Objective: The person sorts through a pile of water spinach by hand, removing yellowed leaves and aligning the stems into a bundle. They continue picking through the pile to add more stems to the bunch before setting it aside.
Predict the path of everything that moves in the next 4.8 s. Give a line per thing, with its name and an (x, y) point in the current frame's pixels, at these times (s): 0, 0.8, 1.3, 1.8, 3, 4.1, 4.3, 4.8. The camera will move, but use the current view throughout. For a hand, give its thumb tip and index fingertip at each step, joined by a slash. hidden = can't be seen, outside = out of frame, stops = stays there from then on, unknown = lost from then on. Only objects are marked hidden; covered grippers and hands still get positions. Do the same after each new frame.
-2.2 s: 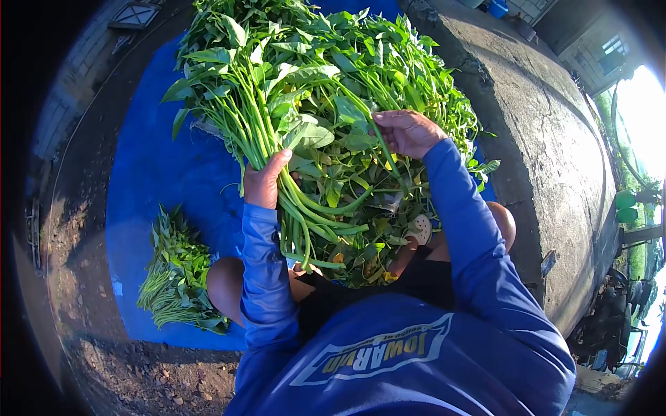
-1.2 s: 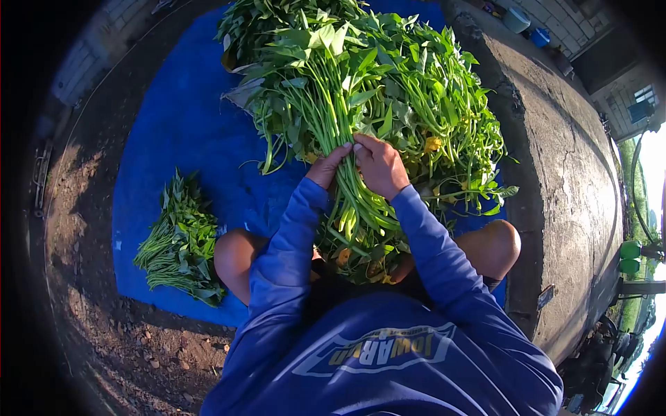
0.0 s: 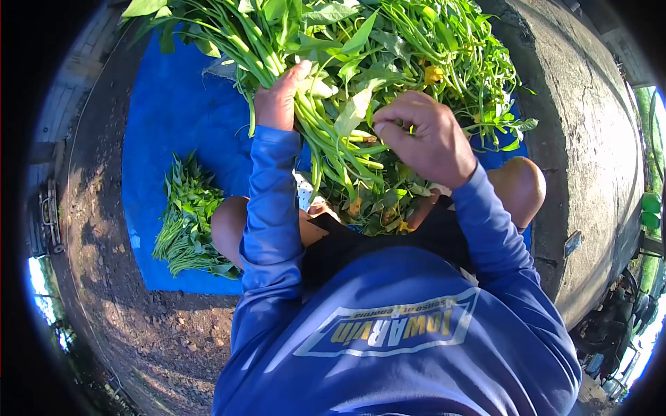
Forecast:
bundle of water spinach: (279, 68) (254, 67) (250, 37) (258, 36) (211, 57) (240, 64) (253, 53) (274, 66)
water spinach stem: hidden hidden hidden hidden (380, 47) outside outside (291, 49)
left hand: (299, 64)/(309, 62) (288, 64)/(289, 58) (283, 39)/(283, 29) (289, 33)/(296, 30) (231, 51)/(238, 49) (264, 67)/(267, 68) (282, 64)/(280, 64) (284, 56)/(301, 67)
right hand: (385, 128)/(385, 122) (396, 204)/(406, 201) (393, 153)/(397, 145) (362, 124)/(356, 111) (397, 55)/(390, 55) (471, 35)/(463, 12) outside (341, 96)/(334, 80)

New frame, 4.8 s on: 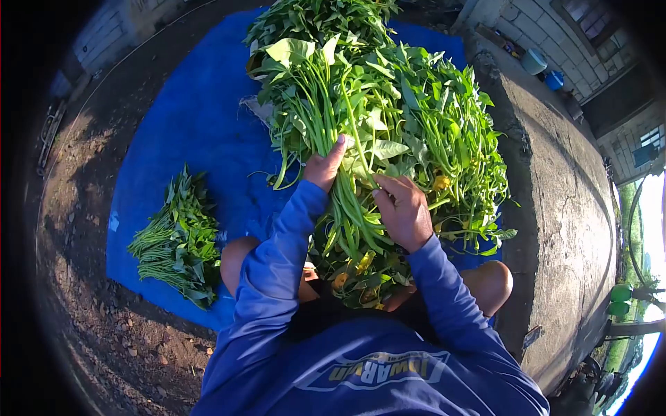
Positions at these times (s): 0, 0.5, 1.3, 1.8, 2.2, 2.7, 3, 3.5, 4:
bundle of water spinach: (329, 140) (336, 147) (318, 136) (285, 110) (287, 113) (303, 114) (307, 116) (329, 124) (343, 141)
water spinach stem: hidden hidden hidden hidden (449, 125) (496, 85) (469, 105) (468, 70) (365, 140)
left hand: (343, 137)/(349, 150) (352, 154)/(351, 155) (342, 135)/(339, 127) (301, 107)/(300, 105) (307, 113)/(309, 112) (320, 120)/(326, 126) (325, 128)/(327, 126) (348, 139)/(345, 137) (356, 148)/(360, 154)
right hand: (381, 192)/(379, 177) (386, 212)/(384, 205) (385, 237)/(386, 232) (433, 151)/(443, 149) (453, 149)/(458, 143) (507, 113)/(499, 106) (495, 121)/(483, 120) (470, 116)/(473, 105) (373, 174)/(374, 163)

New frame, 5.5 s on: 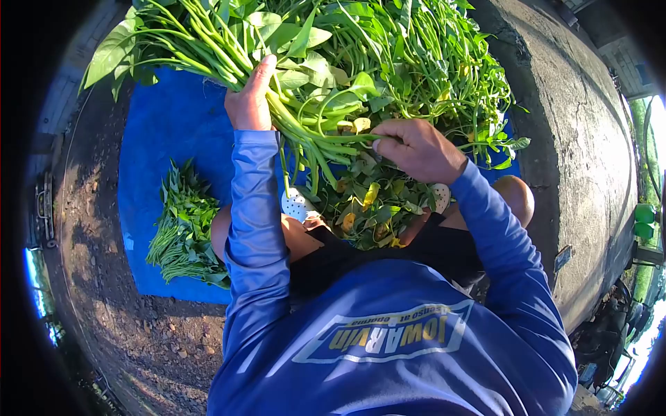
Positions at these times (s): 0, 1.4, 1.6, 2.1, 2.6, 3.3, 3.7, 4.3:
bundle of water spinach: (246, 75) (255, 74) (274, 75) (250, 75) (273, 80) (261, 76) (244, 78) (264, 70)
left hand: (270, 59)/(257, 52) (270, 65)/(280, 77) (285, 71)/(300, 68) (267, 64)/(276, 71) (289, 69)/(298, 78) (267, 67)/(284, 71) (250, 62)/(262, 70) (278, 64)/(286, 71)
right hand: (380, 146)/(377, 141) (387, 173)/(384, 164) (356, 112)/(342, 94) (390, 183)/(394, 181) (341, 162)/(342, 152) (372, 159)/(371, 149) (414, 142)/(412, 141) (422, 105)/(427, 93)

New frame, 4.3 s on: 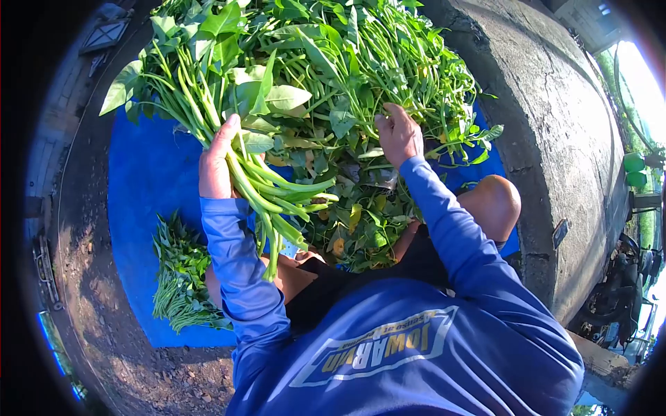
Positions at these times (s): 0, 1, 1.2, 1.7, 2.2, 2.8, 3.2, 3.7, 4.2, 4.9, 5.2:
bundle of water spinach: (219, 127) (219, 133) (214, 131) (221, 125) (229, 120) (254, 133) (254, 139) (254, 139) (244, 145) (230, 139) (222, 134)
water spinach stem: (364, 104) (385, 54) (405, 29) outside (494, 12) (372, 28) (280, 107) hidden hidden hidden hidden
left hand: (230, 119)/(240, 123) (236, 128)/(242, 126) (233, 128)/(250, 134) (238, 126)/(255, 133) (247, 129)/(259, 134) (275, 133)/(285, 140) (266, 139)/(286, 135) (267, 139)/(275, 140) (254, 134)/(260, 129) (250, 126)/(248, 122) (248, 117)/(236, 111)
right hand: (383, 121)/(387, 108) (408, 74)/(405, 64) (444, 60)/(439, 55) (493, 17)/(483, 17) (523, 47)/(514, 39) (382, 75)/(376, 66) (284, 148)/(280, 137) (282, 160)/(279, 150) (357, 102)/(350, 95) (355, 173)/(354, 171) (333, 197)/(326, 186)

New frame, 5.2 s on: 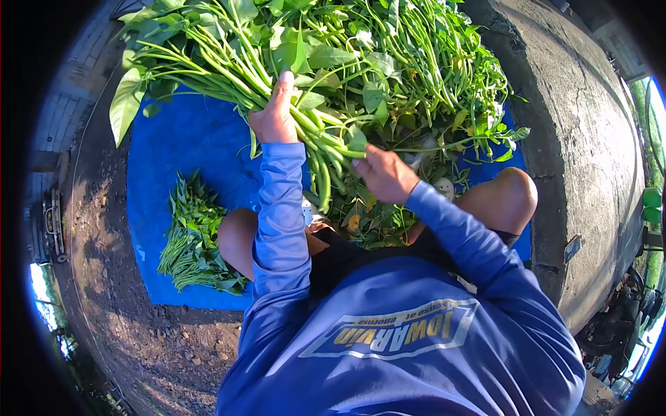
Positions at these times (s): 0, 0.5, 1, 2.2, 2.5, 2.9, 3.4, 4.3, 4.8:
bundle of water spinach: (258, 88) (233, 96) (212, 61) (199, 90) (202, 94) (223, 87) (268, 84) (289, 90) (275, 87)
water spinach stem: hidden hidden hidden hidden (379, 41) (391, 9) outside (309, 77) hidden
loose handful of water spinach: hidden hidden (432, 25) (347, 13) (352, 19) (352, 19) (352, 19) hidden hidden
left hand: (286, 75)/(274, 70) (246, 82)/(255, 83) (225, 52)/(235, 58) (210, 74)/(226, 78) (211, 78)/(228, 84) (240, 78)/(253, 82) (290, 81)/(296, 83) (309, 90)/(311, 93) (297, 90)/(300, 92)
right hand: (357, 164)/(352, 153) (379, 202)/(382, 194) (415, 72)/(442, 46) (377, 39)/(383, 46) (386, 52)/(388, 56) (411, 21)/(413, 24) outside (315, 112)/(319, 100) (418, 48)/(416, 45)

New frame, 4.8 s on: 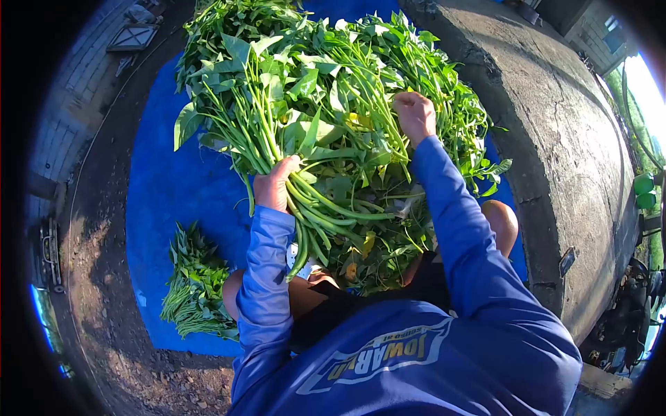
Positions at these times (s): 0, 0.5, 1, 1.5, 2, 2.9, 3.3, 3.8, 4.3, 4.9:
bundle of water spinach: (268, 154) (273, 150) (273, 153) (279, 155) (287, 162) (261, 160) (246, 154) (251, 151) (244, 156) (247, 146)
water spinach stem: (383, 99) (381, 68) outside (290, 85) (292, 156) hidden hidden hidden hidden hidden
left hand: (289, 157)/(292, 158) (296, 158)/(296, 157) (297, 158)/(300, 157) (296, 154)/(302, 156) (307, 163)/(303, 159) (266, 154)/(274, 145) (259, 153)/(254, 144) (270, 147)/(257, 137) (263, 148)/(249, 137) (262, 145)/(260, 141)
right hand: (398, 102)/(397, 98) (393, 78)/(392, 74) (417, 7)/(414, 8) (310, 109)/(315, 95) (310, 183)/(310, 175) (354, 226)/(352, 228) (406, 193)/(402, 192) (321, 240)/(328, 240) (366, 214)/(359, 209) (411, 140)/(412, 136)

